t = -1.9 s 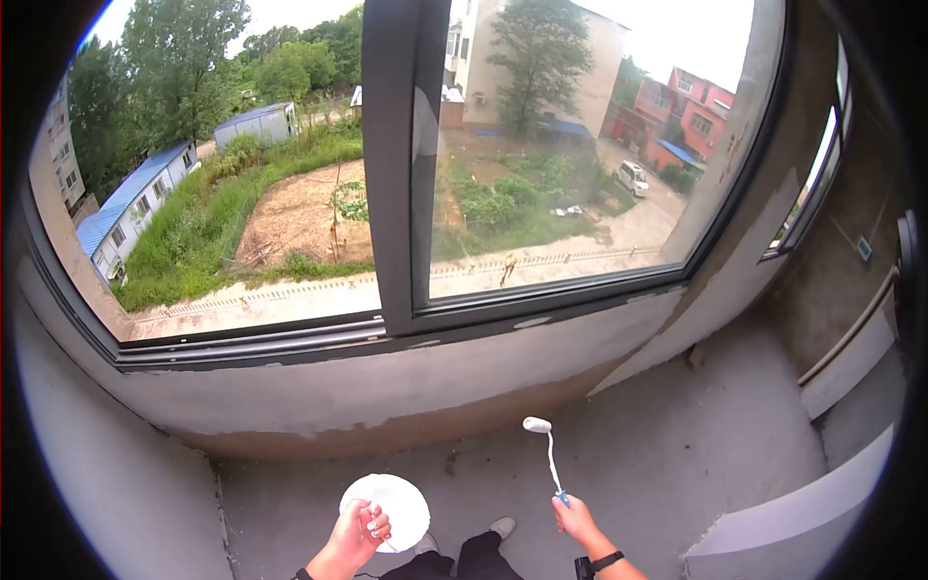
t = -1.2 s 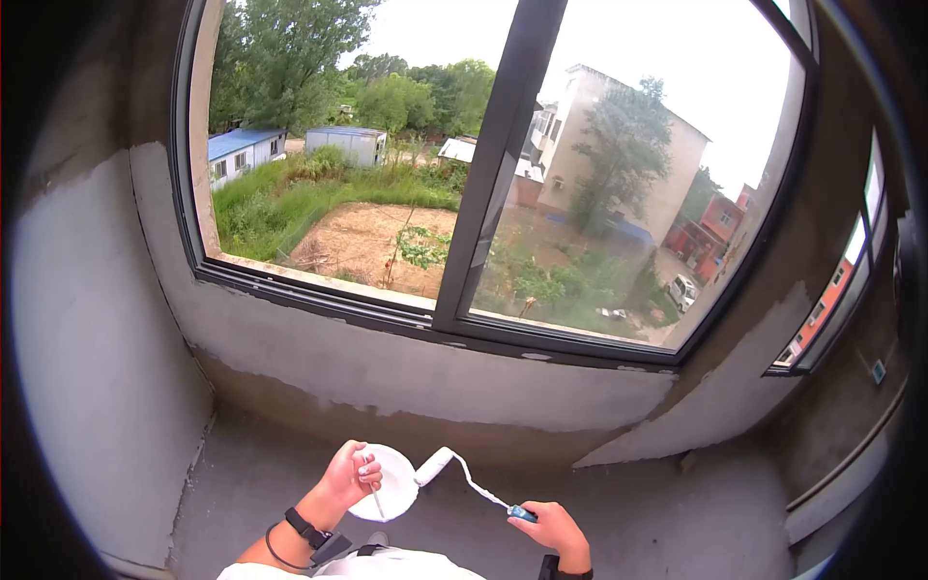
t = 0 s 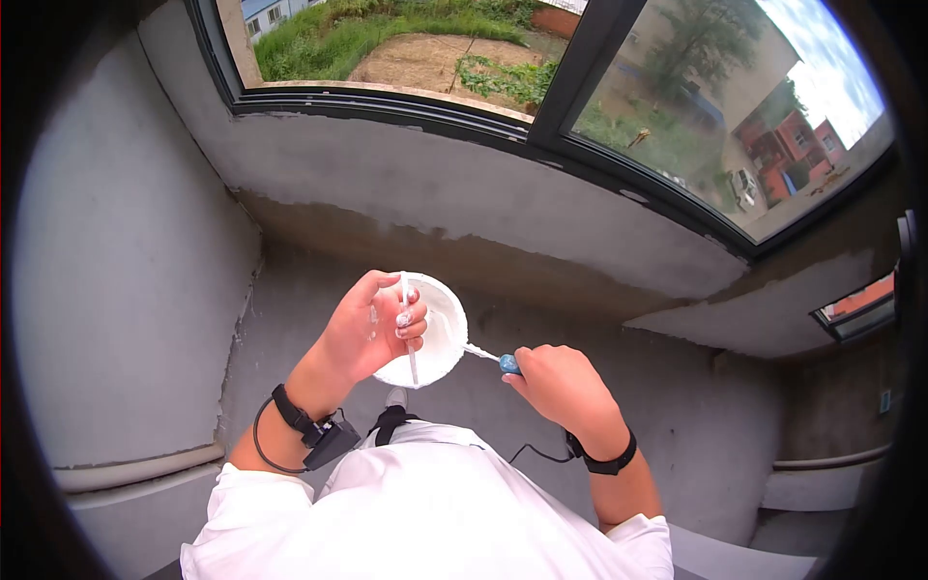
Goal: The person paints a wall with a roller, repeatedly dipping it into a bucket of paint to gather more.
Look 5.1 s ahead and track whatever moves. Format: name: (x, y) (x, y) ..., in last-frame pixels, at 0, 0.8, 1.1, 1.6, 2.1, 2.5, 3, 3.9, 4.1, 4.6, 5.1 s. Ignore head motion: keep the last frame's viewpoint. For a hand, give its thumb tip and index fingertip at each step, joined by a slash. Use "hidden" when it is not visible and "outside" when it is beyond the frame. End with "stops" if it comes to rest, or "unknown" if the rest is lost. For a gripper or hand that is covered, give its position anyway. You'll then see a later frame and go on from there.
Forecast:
white paint bucket: (426, 331) (413, 335) (427, 344) (465, 352) (505, 365) (552, 388) (602, 420) (608, 418) (602, 417) (563, 362) (497, 275)
small paint roller with blue handle: (476, 351) (473, 355) (465, 342) (509, 370) (517, 382) (545, 395) (590, 424) (584, 425) (584, 424) (565, 394) (526, 330)
left hand: (392, 273)/(407, 299) (380, 261)/(394, 290) (405, 272)/(417, 303) (428, 279)/(438, 308) (468, 290)/(482, 322) (519, 313)/(529, 345) (596, 353)/(600, 381) (605, 351)/(607, 381) (596, 347)/(601, 375) (541, 291)/(548, 321) (480, 211)/(487, 235)
right hand: (512, 378)/(535, 377) (526, 387)/(548, 385) (502, 378)/(524, 381) (555, 408)/(567, 410) (546, 423)/(553, 404) (563, 439)/(573, 417) (597, 467)/(608, 448) (595, 465)/(603, 450) (596, 464)/(606, 446) (583, 436)/(593, 415) (544, 380)/(554, 361)

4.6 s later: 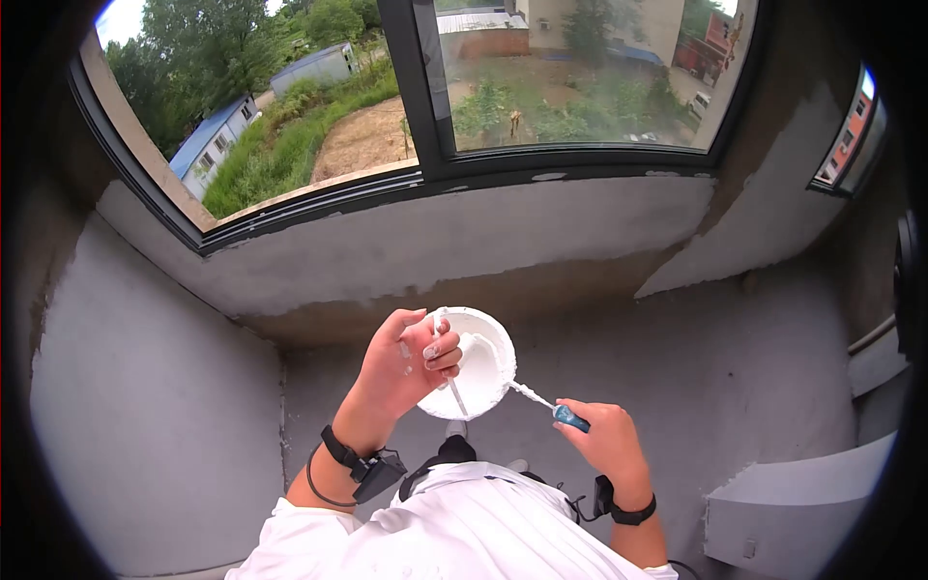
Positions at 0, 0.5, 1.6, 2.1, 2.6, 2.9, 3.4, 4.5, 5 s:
white paint bucket: (467, 362) (392, 312) (392, 314) (450, 351) (529, 373) (536, 373) (531, 362) (493, 314) (495, 319)
small paint roller with blue handle: (523, 390) (465, 346) (459, 351) (496, 376) (559, 397) (564, 395) (558, 392) (537, 373) (539, 374)
left hand: (419, 311)/(434, 332) (363, 268)/(373, 284) (360, 261)/(375, 277) (402, 285)/(423, 307) (487, 305)/(506, 326) (496, 302)/(513, 322) (483, 298)/(501, 324) (441, 249)/(465, 275) (449, 258)/(466, 279)
right hand: (559, 424)/(562, 400) (495, 384)/(501, 364) (494, 388)/(500, 369) (530, 416)/(536, 399) (588, 436)/(594, 419) (590, 436)/(597, 420) (591, 433)/(597, 414) (568, 417)/(576, 395) (569, 421)/(578, 402)

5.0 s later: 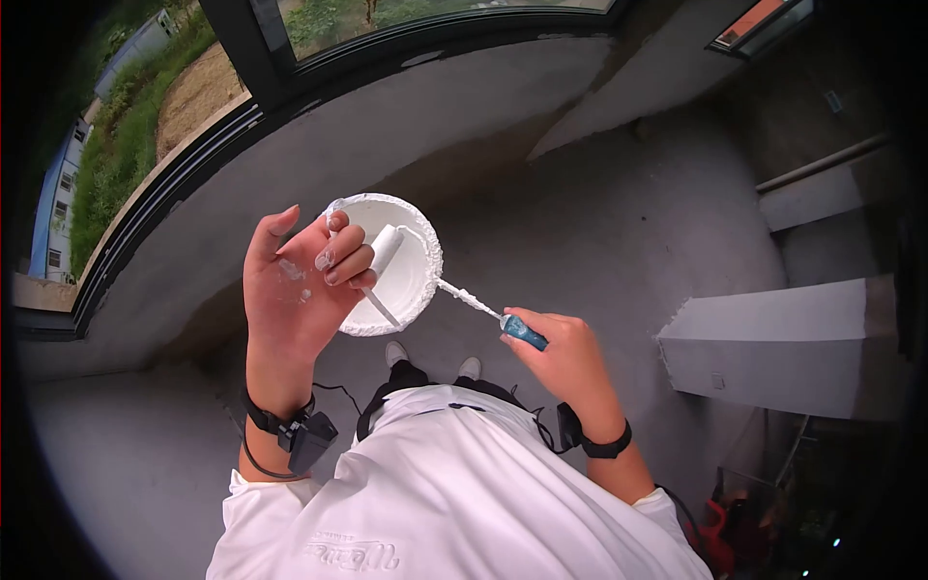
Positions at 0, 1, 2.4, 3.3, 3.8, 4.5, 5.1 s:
white paint bucket: (384, 265) (365, 283) (395, 233) (350, 283) (349, 288) (349, 296) (344, 299)
small paint roller with blue handle: (457, 293) (481, 291) (490, 249) (480, 189) (410, 222) (453, 176) (456, 187)
left hand: (297, 210)/(329, 230) (299, 224)/(329, 244) (319, 195)/(345, 214) (293, 290)/(308, 299) (288, 292)/(303, 301) (287, 302)/(302, 311) (284, 309)/(300, 316)
right hand: (510, 336)/(512, 310) (542, 349)/(544, 325) (548, 299)/(544, 284) (480, 211)/(475, 224) (421, 244)/(424, 257) (444, 203)/(440, 217) (452, 212)/(447, 227)

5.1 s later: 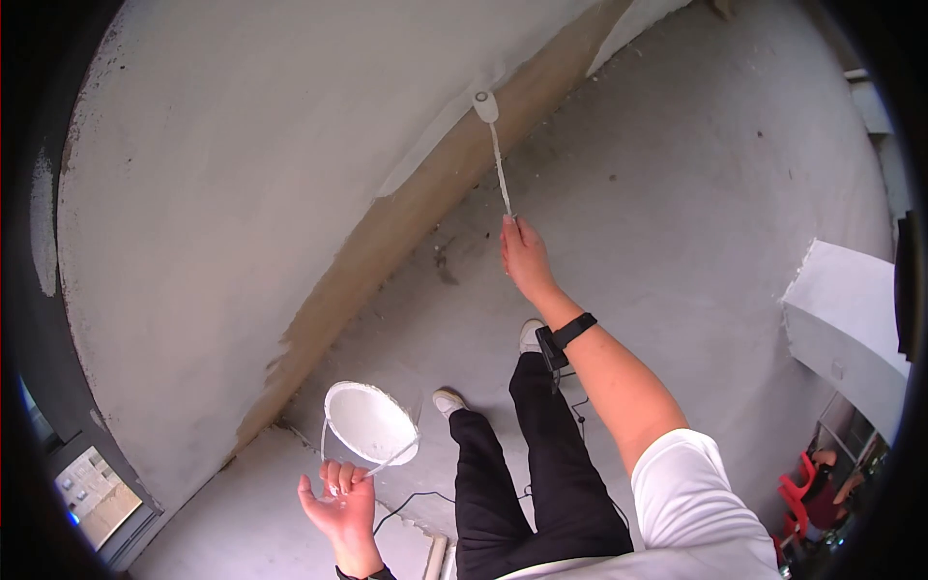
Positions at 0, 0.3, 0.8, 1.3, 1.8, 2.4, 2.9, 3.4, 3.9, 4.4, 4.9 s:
small paint roller with blue handle: (500, 171) (459, 195) (476, 198) (500, 156) (523, 141) (435, 235) (473, 179) (437, 241) (415, 273) (520, 165) (449, 224)
right hand: (502, 220)/(502, 243) (455, 246)/(458, 265) (485, 238)/(486, 258) (496, 206)/(496, 225) (517, 191)/(515, 218) (458, 271)/(470, 282) (470, 225)/(476, 244) (443, 279)/(451, 293) (419, 309)/(424, 322) (511, 194)/(508, 218) (452, 274)/(458, 286)

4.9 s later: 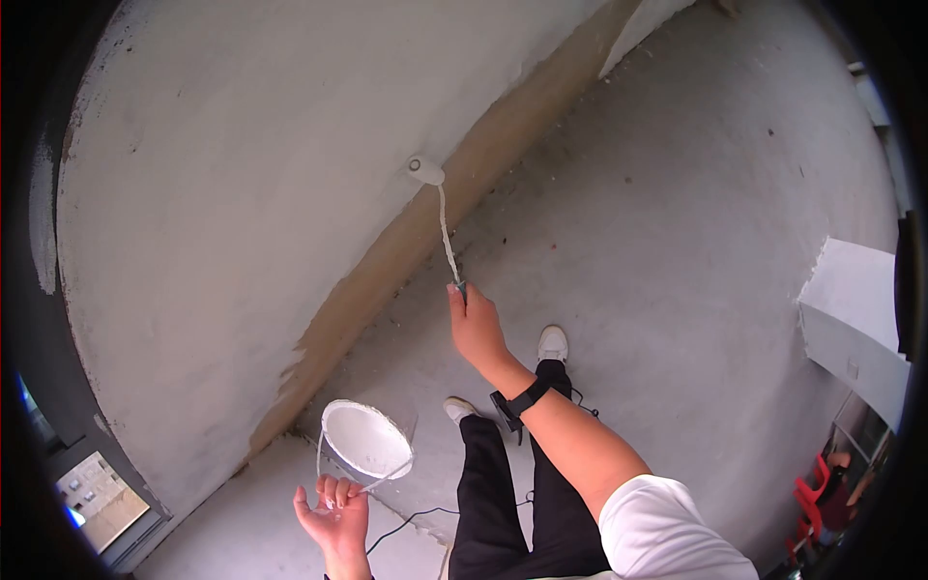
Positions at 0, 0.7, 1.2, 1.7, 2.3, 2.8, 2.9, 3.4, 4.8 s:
small paint roller with blue handle: (445, 236) (414, 267) (484, 185) (486, 179) (436, 256) (439, 230) (457, 196) (455, 184) (546, 106)
right hand: (448, 291)/(457, 303) (436, 309)/(451, 323) (483, 253)/(483, 276) (478, 252)/(481, 276) (454, 304)/(462, 320) (452, 270)/(463, 296) (464, 240)/(467, 272) (456, 216)/(460, 255) (541, 149)/(538, 171)

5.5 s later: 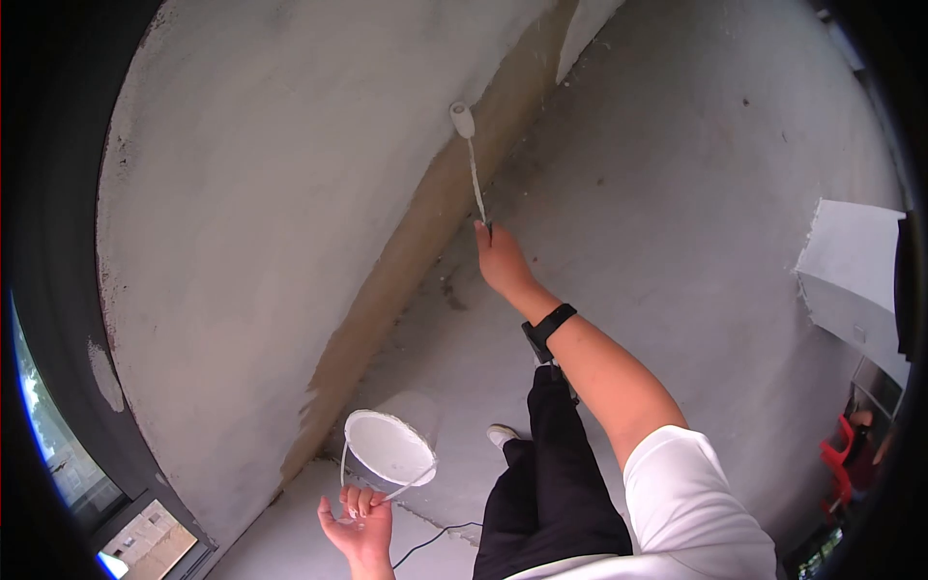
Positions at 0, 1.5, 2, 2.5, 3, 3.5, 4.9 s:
small paint roller with blue handle: (476, 178) (403, 303) (393, 287) (396, 305) (412, 288) (383, 315) (326, 338)
right hand: (477, 226)/(482, 247) (420, 327)/(426, 341) (400, 299)/(401, 314) (415, 343)/(423, 351) (444, 328)/(449, 325) (409, 338)/(421, 340) (357, 362)/(370, 371)

